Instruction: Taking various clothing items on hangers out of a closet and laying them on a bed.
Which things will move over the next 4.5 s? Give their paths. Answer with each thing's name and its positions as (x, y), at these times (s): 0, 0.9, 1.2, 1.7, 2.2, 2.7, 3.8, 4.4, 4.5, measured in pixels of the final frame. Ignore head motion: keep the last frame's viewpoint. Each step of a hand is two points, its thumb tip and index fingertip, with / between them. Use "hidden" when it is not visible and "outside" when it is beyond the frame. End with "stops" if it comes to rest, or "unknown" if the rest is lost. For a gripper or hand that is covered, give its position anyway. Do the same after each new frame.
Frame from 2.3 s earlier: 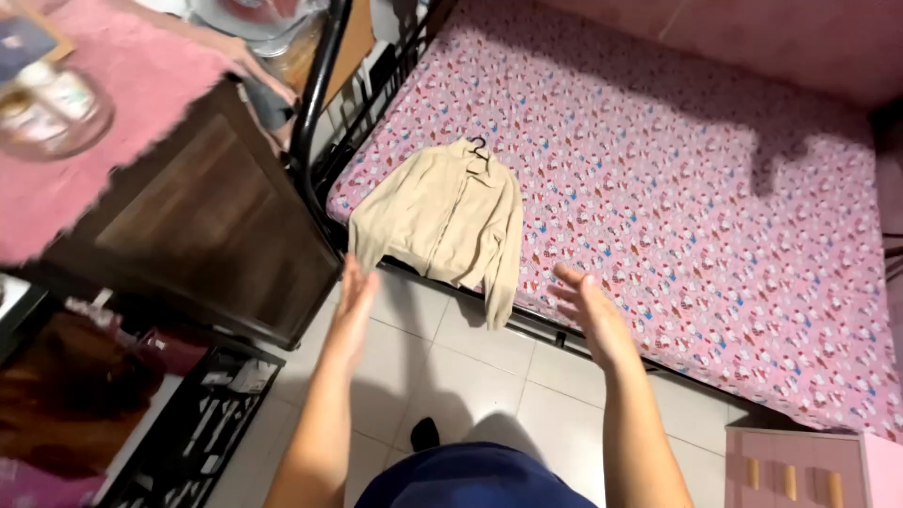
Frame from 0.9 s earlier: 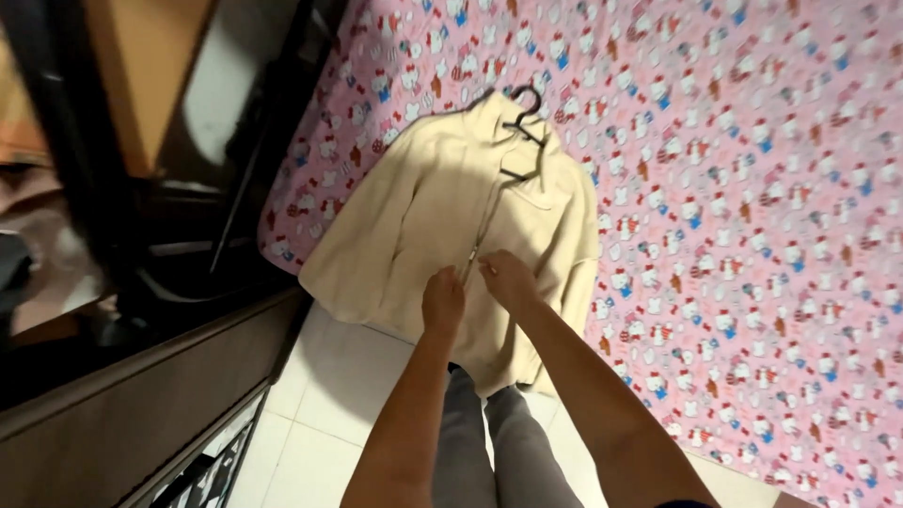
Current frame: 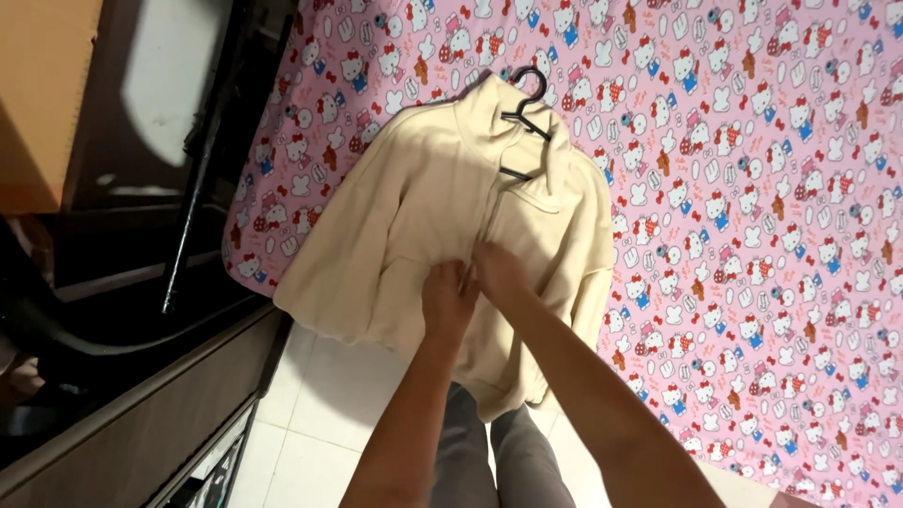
cream zip jacket on black hanger: (473, 240) (474, 240) (472, 240) (472, 239) (473, 237) (474, 244) outside outside outside
left hand: (474, 281)/(462, 266) (474, 281)/(468, 287) (477, 275)/(468, 280) (475, 272)/(464, 269) (476, 270)/(458, 279) (461, 267)/(455, 268) unknown
right hand: (478, 261)/(478, 258) (507, 222)/(514, 220) (475, 267)/(480, 258) (475, 271)/(479, 266) (522, 195)/(527, 198) (558, 198)/(579, 185) outside unknown

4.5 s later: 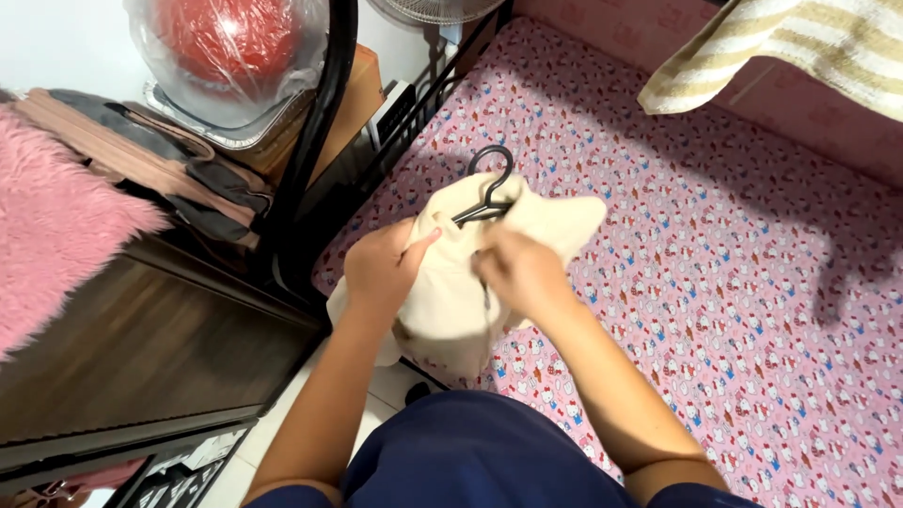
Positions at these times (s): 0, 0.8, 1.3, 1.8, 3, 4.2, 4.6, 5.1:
cream zip jacket on black hanger: (463, 275) (486, 228) (498, 205) (487, 212) (404, 244) outside outside outside
left hand: (434, 233)/(426, 225) (423, 152)/(409, 153) (381, 168)/(372, 141) (346, 134)/(327, 149) (319, 187)/(296, 173) outside outside outside
right hand: (479, 261)/(489, 247) (529, 139)/(538, 128) (592, 123)/(600, 113) (586, 138)/(595, 134) (463, 194)/(498, 121) outside outside outside

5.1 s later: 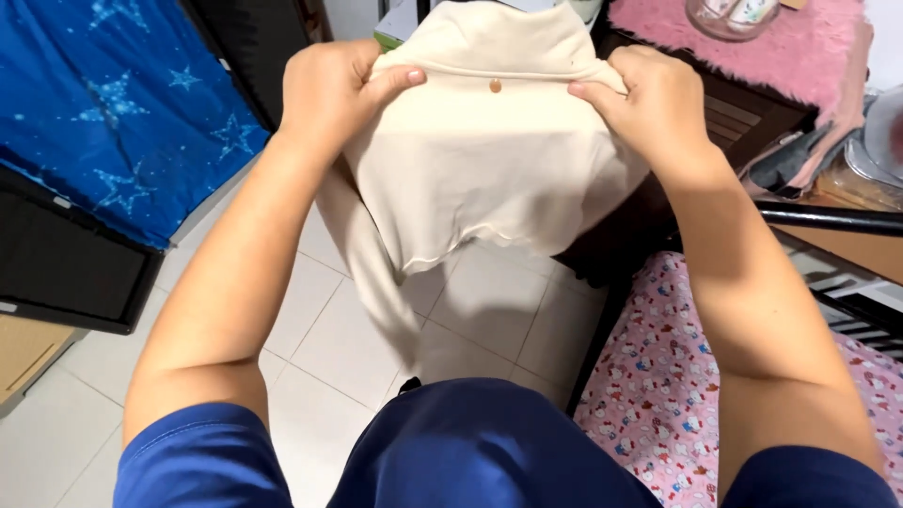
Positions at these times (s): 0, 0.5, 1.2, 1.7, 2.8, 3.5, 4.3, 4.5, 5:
cream zip jacket on black hanger: (480, 155) (447, 169) (408, 198) (423, 205) (442, 124) (397, 89) (280, 165) (251, 147) (152, 68)
left hand: (424, 77)/(369, 86) (379, 90)/(322, 108) (369, 165)/(363, 171) (432, 165)/(423, 129) (348, 259)/(343, 251) (295, 248)/(288, 243) (201, 123)/(149, 120) (172, 99)/(129, 130) (51, 26)/outside
right hand: (577, 93)/(622, 95) (536, 73)/(575, 101) (456, 147)/(466, 121) (423, 170)/(424, 141) unknown

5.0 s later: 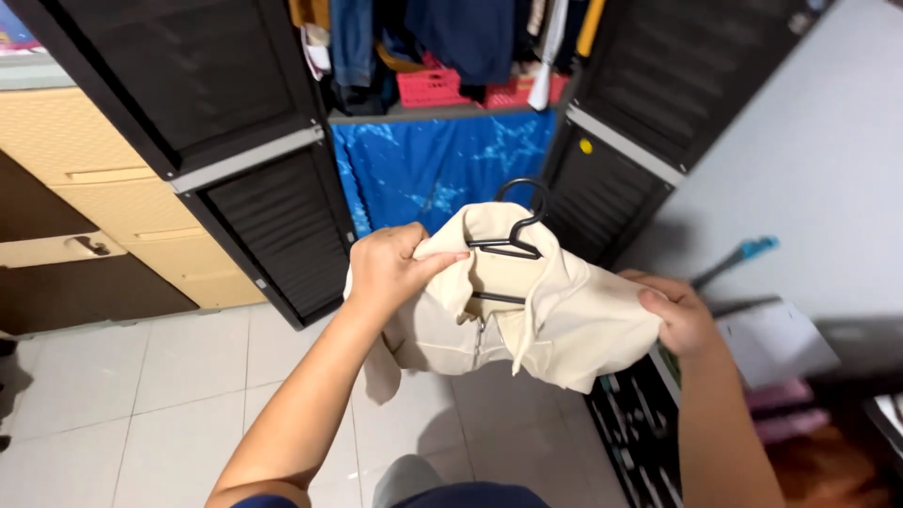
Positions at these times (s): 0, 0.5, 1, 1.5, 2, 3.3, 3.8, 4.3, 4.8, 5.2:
cream zip jacket on black hanger: (501, 308) (465, 194) (482, 59) outside outside outside outside outside outside outside
left hand: (465, 256)/(412, 256) (423, 121)/(377, 122) outside outside outside outside outside outside outside outside
right hand: (635, 295)/(614, 289) (570, 177)/(561, 171) (597, 32)/(582, 26) outside outside outside outside outside outside (455, 9)/outside

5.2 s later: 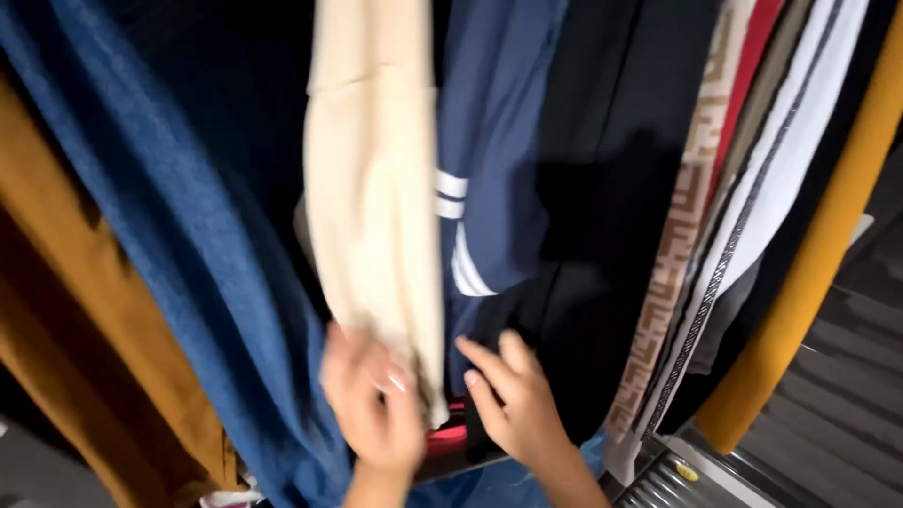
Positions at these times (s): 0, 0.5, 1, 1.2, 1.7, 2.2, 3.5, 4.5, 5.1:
cream zip jacket on black hanger: (374, 198) (282, 226) (375, 216) (323, 200) (487, 200) stops
mustard button-up shirt on black hanger: (92, 339) (92, 339) (92, 339) (92, 339) (92, 339) (92, 339) (92, 339) hidden (378, 204)
left hand: (411, 369)/(396, 345) (391, 345)/(332, 311) (476, 396)/(439, 345) (451, 374)/(406, 333) (615, 132)/outside (443, 120)/outside (351, 415)/(357, 351) unknown
right hand: (469, 376)/(462, 340) (588, 359)/(591, 330) (502, 379)/(517, 339) (526, 410)/(521, 391) (492, 286)/(492, 231) (628, 232)/(636, 169) (514, 373)/(516, 330) outside outside

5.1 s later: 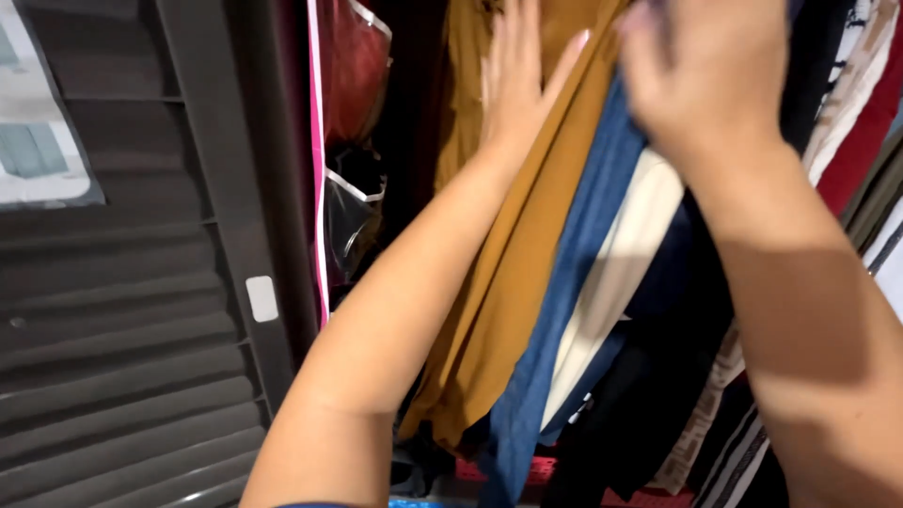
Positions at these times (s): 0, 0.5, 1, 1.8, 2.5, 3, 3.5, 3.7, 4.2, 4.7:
mustard button-up shirt on black hanger: (515, 240) (534, 218) (539, 199) (542, 186) (547, 189) (563, 199) (650, 285) (730, 349) hidden hidden
left hand: (583, 41)/outside (512, 15)/outside outside outside outside (565, 16)/outside outside outside unknown
right hand: (654, 34)/(649, 2) (697, 37)/outside outside outside outside outside outside unknown

